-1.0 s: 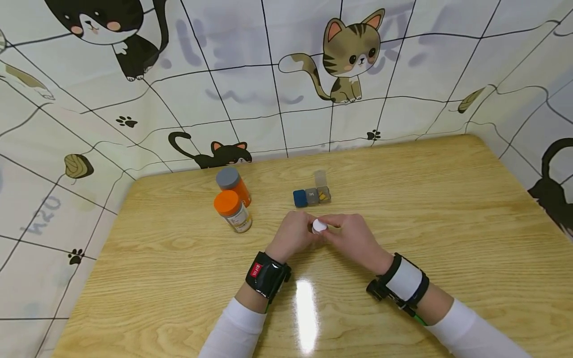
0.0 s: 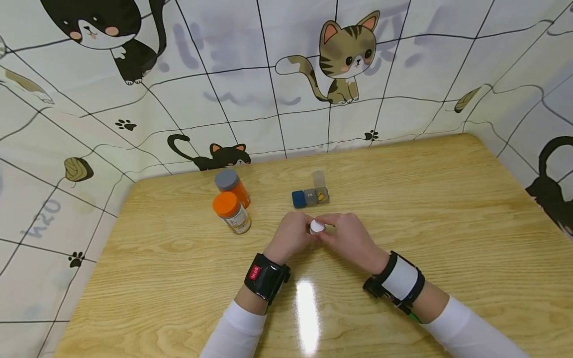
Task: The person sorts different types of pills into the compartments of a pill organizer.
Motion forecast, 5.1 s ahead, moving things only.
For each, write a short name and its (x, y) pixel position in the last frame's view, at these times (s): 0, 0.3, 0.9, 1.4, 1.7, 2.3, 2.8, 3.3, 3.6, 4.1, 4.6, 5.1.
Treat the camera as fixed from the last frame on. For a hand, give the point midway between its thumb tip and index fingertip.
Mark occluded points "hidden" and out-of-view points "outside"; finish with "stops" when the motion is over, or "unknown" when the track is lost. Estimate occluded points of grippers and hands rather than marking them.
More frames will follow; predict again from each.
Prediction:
small white pill bottle: (317, 228) (316, 228) (327, 219) (386, 173) (389, 168) (383, 171) stops
left hand: (323, 238) (323, 239) (320, 231) (321, 231) (321, 233) (320, 233) (313, 226) (301, 196) (305, 197) stops
right hand: (319, 229) (319, 229) (333, 213) (393, 167) (396, 162) (390, 165) (393, 155) (332, 164) (326, 168) (328, 171) (328, 181) (325, 201)

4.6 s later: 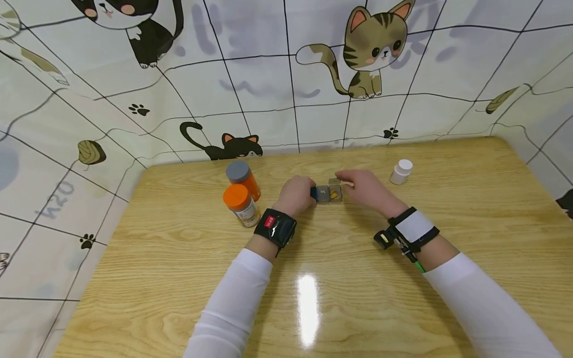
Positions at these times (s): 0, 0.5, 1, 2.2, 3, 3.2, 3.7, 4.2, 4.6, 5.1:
right hand: (344, 179) (340, 200) (342, 204) (329, 199) (327, 195) (326, 195) (324, 173) (328, 175) (329, 170) (344, 170)

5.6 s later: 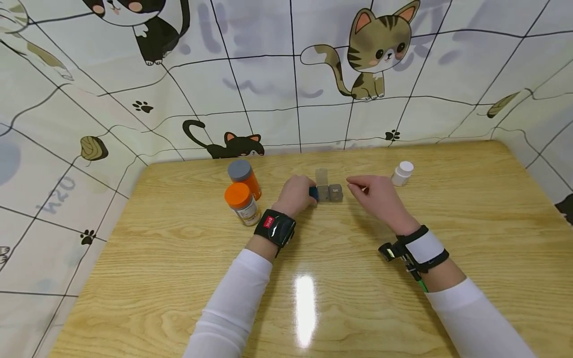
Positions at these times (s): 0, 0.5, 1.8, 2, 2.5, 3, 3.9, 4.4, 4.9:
clear pill bottle with white label: (247, 211) (247, 211) (270, 206) (306, 211) (324, 216) (325, 219) stops
orange screw cap: (238, 196) (238, 196) (262, 189) (302, 191) (325, 197) (325, 200) stops
left hand: (321, 195) (318, 183) (276, 200) (312, 202) (333, 209) (332, 213) (330, 213) (331, 215) (332, 217)
right hand: (352, 183) (355, 183) (349, 199) (344, 196) (332, 201) (331, 203) (322, 204) stops

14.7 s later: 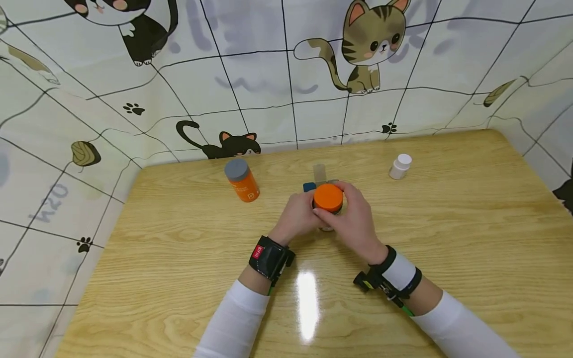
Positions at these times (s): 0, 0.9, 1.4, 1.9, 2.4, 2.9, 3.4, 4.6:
orange screw cap: (329, 197) (329, 195) (332, 191) (383, 189) (419, 207) (414, 207) (420, 209) (420, 209)
left hand: (334, 212) (334, 210) (337, 210) (336, 210) (337, 210) (336, 209) (335, 209) (323, 199)
right hand: (327, 197) (328, 197) (330, 191) (383, 182) (420, 212) (419, 215) (408, 197) (332, 207)

